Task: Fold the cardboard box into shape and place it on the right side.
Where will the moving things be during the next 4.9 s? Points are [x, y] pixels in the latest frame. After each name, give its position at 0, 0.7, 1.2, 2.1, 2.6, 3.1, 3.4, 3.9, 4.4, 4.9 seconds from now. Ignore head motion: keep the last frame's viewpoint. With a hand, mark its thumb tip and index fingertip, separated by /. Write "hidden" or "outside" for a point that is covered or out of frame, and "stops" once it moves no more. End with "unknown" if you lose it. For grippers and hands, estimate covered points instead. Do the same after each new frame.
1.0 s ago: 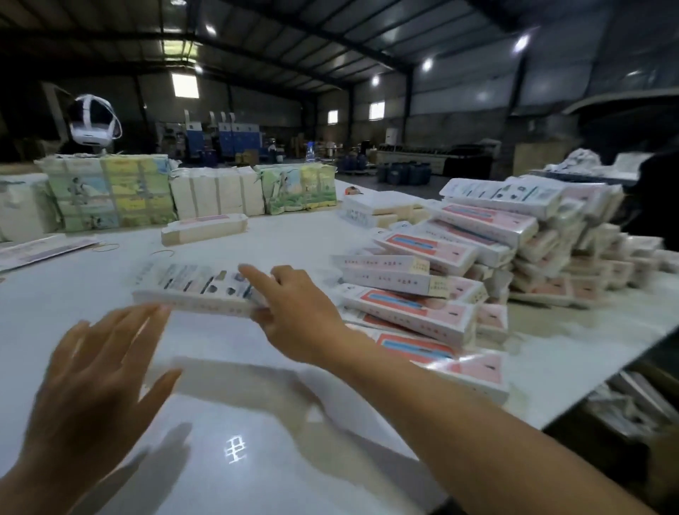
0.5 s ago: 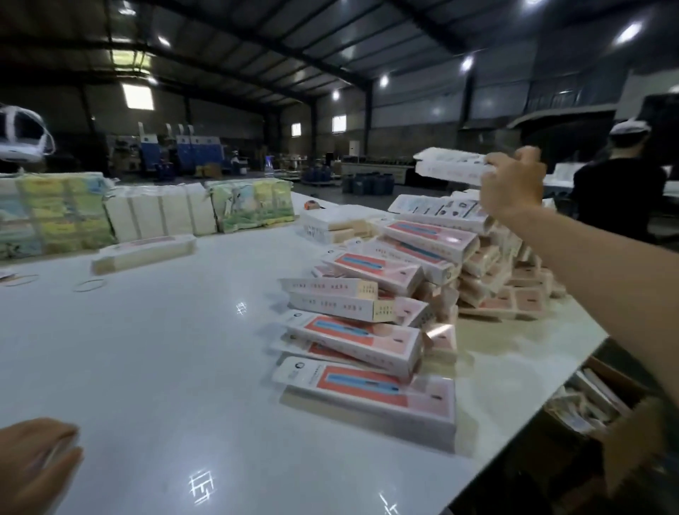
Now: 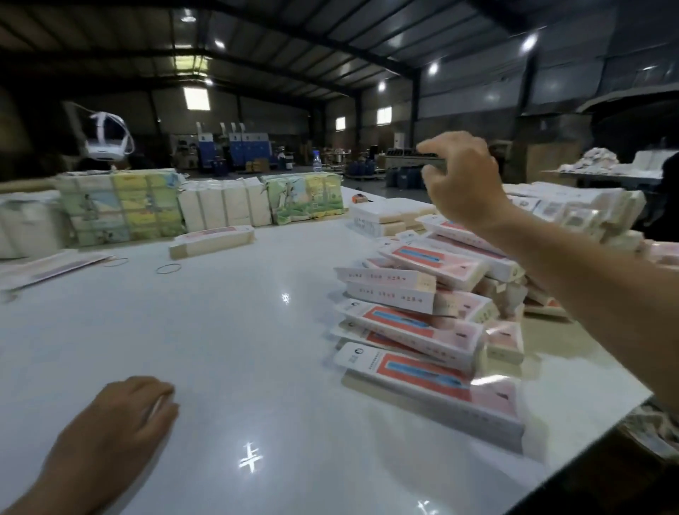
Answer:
pink and white carton with hang tab: hidden outside outside [163, 383] [125, 396] [93, 413] [106, 417] [113, 436] [111, 443] [114, 443]
left hand: [165, 410]/[166, 405] outside outside [167, 423]/[170, 358] [209, 411]/[171, 338] [203, 388]/[166, 344] [214, 387]/[176, 347] [226, 408]/[188, 366] [231, 413]/[182, 393] [224, 402]/[185, 392]
right hand: [430, 162]/[419, 141] [204, 393]/[191, 378] [201, 393]/[187, 381] [245, 346]/[236, 346] [221, 344]/[239, 314] [227, 339]/[209, 335] [219, 353]/[216, 332] [228, 370]/[230, 315] [227, 381]/[196, 388] [221, 381]/[218, 363]

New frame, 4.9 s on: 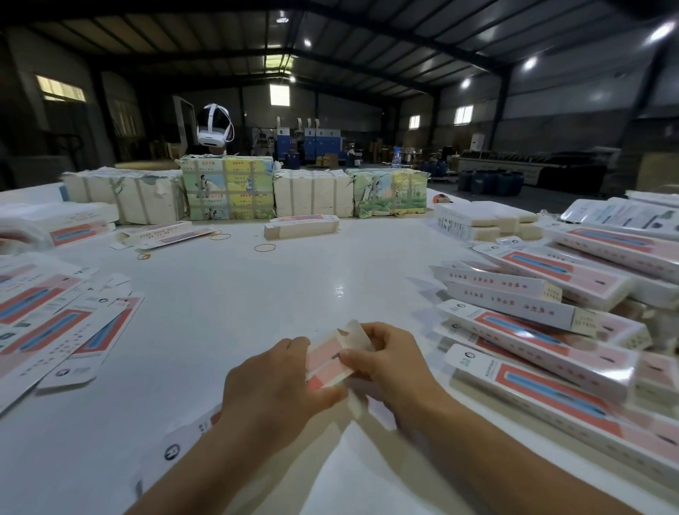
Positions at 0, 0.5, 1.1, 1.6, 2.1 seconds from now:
pink and white carton with hang tab: [271, 393] [267, 392] [263, 391] [261, 393] [253, 394]
left hand: [350, 378]/[311, 361] [344, 370]/[310, 355] [349, 373]/[318, 324] [332, 416]/[306, 371] [338, 368]/[306, 346]
right hand: [342, 358]/[340, 340] [338, 331]/[330, 345] [345, 342]/[334, 335] [355, 348]/[336, 357] [342, 348]/[327, 350]

